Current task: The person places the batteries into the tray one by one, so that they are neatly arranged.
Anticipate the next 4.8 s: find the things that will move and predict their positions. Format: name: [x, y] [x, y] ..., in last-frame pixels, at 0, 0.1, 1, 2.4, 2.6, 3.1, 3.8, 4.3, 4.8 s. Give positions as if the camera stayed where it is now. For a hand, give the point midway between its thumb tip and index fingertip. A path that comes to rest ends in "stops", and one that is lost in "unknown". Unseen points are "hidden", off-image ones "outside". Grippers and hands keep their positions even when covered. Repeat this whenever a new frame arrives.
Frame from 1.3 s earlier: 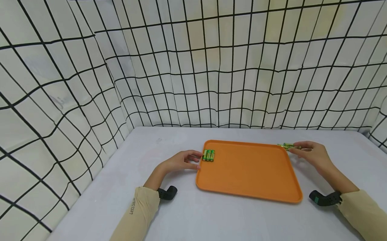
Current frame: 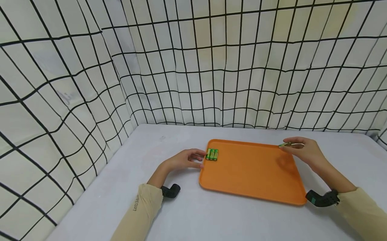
green AA battery: [284, 145] [282, 144] [267, 144] [243, 148] [240, 149] [232, 149] [223, 152] [219, 154] [220, 154]
right hand: [273, 144] [271, 144] [256, 143] [235, 148] [232, 150] [223, 150] [216, 152] [212, 154] [212, 154]

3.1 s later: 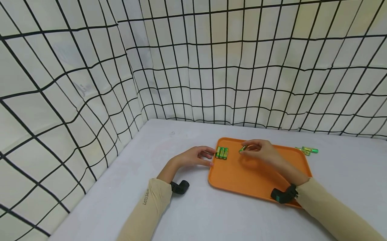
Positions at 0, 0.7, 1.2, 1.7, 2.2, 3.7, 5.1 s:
green AA battery: [243, 149] [234, 151] [230, 153] stops
right hand: [234, 149] [226, 151] [222, 153] [222, 152] [222, 153] [233, 151] [251, 146]

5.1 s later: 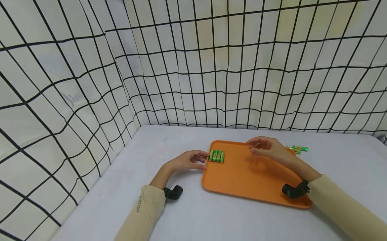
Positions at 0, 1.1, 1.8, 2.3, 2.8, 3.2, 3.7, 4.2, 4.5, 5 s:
right hand: [242, 147] [269, 144] [282, 142] [289, 143] [290, 145] [291, 147] [293, 148] [294, 148] [294, 147] [288, 145]

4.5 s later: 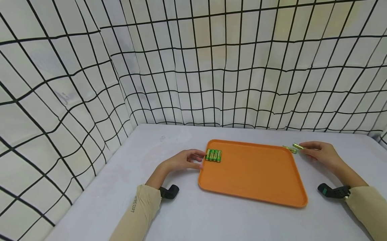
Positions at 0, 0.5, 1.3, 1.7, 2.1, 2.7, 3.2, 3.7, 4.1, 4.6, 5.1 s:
green AA battery: [298, 147] [292, 144] [278, 142] [272, 142] [263, 141] [249, 143] [238, 145] [232, 146] [229, 150] [227, 152] [226, 152]
right hand: [291, 147] [284, 144] [271, 142] [266, 143] [257, 142] [243, 143] [233, 146] [226, 146] [224, 150] [222, 152] [221, 153]

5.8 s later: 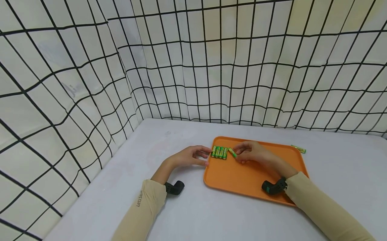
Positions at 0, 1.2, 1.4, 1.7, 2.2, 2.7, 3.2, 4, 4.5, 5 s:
right hand: [227, 153] [223, 152] [223, 152] [224, 151] [227, 149] [234, 149] [246, 141] [273, 139] [286, 137] [290, 141]

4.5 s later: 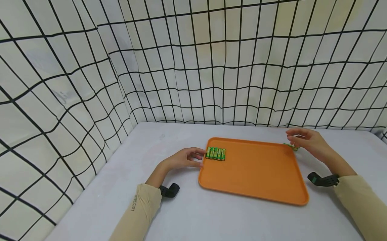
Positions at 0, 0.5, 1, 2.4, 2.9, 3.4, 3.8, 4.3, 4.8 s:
green AA battery: [292, 147] [292, 147] [290, 145] [291, 147] [293, 148] [294, 147] [291, 145] [281, 145] [268, 145]
right hand: [278, 136] [282, 139] [282, 144] [280, 149] [282, 150] [284, 147] [281, 145] [271, 144] [259, 145]

